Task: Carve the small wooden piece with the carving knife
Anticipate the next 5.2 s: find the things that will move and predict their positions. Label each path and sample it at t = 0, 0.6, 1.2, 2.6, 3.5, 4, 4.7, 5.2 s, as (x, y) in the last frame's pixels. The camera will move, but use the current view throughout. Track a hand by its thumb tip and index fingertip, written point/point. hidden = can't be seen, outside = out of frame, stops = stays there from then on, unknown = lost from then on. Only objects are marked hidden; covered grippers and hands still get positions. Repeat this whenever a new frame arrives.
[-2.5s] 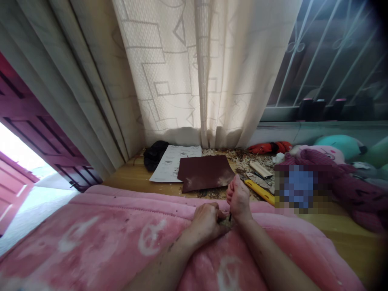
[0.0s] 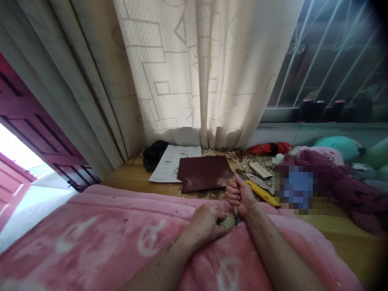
left hand: (226, 228)/(223, 229) (226, 226)/(226, 220) (230, 221)/(229, 219) (223, 215)/(223, 222) (226, 225)/(223, 226) (227, 228)/(226, 222) (228, 229)/(226, 221) (218, 208)/(219, 200)
right hand: (234, 174)/(236, 188) (245, 172)/(245, 185) (245, 173)/(245, 185) (249, 173)/(246, 186) (248, 174)/(245, 186) (250, 174)/(246, 187) (242, 172)/(237, 185) (232, 172)/(230, 188)

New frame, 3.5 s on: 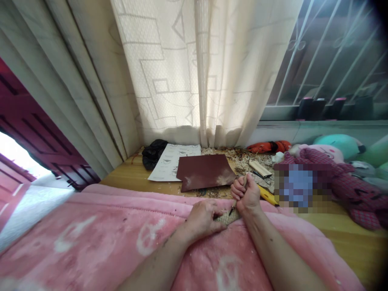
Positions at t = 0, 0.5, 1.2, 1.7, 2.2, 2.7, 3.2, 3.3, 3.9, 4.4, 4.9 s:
left hand: (225, 224)/(222, 224) (226, 226)/(225, 221) (227, 228)/(225, 219) (217, 207)/(218, 199) (226, 215)/(219, 211) (228, 231)/(222, 223) (228, 231)/(224, 222) (228, 231)/(225, 221) (226, 231)/(224, 221) (225, 230)/(221, 226) (225, 231)/(221, 227)
right hand: (247, 172)/(244, 185) (249, 172)/(245, 185) (242, 170)/(237, 184) (231, 170)/(230, 186) (238, 170)/(234, 186) (230, 172)/(229, 187) (231, 171)/(229, 186) (233, 171)/(231, 187) (236, 171)/(232, 186) (232, 170)/(230, 186) (245, 176)/(240, 188)

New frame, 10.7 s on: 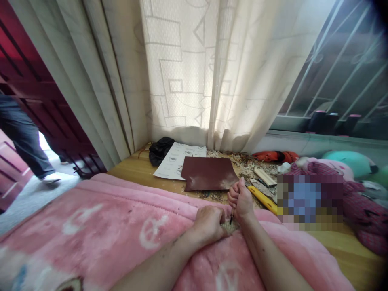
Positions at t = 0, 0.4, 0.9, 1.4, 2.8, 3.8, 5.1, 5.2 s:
right hand: (242, 177)/(238, 192) (247, 180)/(243, 193) (242, 179)/(240, 192) (252, 177)/(246, 191) (224, 185)/(226, 200) (253, 181)/(246, 194) (247, 179)/(242, 192) (247, 179)/(242, 191)

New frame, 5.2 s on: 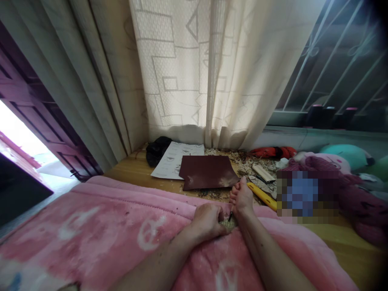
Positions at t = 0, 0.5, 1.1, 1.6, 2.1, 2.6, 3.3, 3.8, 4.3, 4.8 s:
left hand: (227, 233)/(221, 224) (231, 232)/(223, 224) (228, 233)/(222, 224) (225, 223)/(217, 227) (227, 221)/(218, 224) (229, 231)/(222, 224) stops
right hand: (245, 176)/(240, 189) (230, 173)/(230, 188) (234, 175)/(233, 189) (244, 174)/(241, 188) (247, 176)/(243, 188) (250, 177)/(246, 188) (251, 175)/(244, 188) (241, 174)/(237, 189) (233, 175)/(232, 192) (249, 177)/(242, 190)

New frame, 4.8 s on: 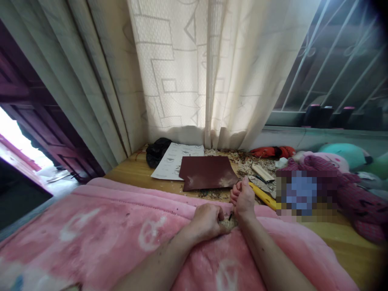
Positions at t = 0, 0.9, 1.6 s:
right hand: (248, 176)/(241, 190) (234, 173)/(231, 188) (244, 178)/(240, 190)

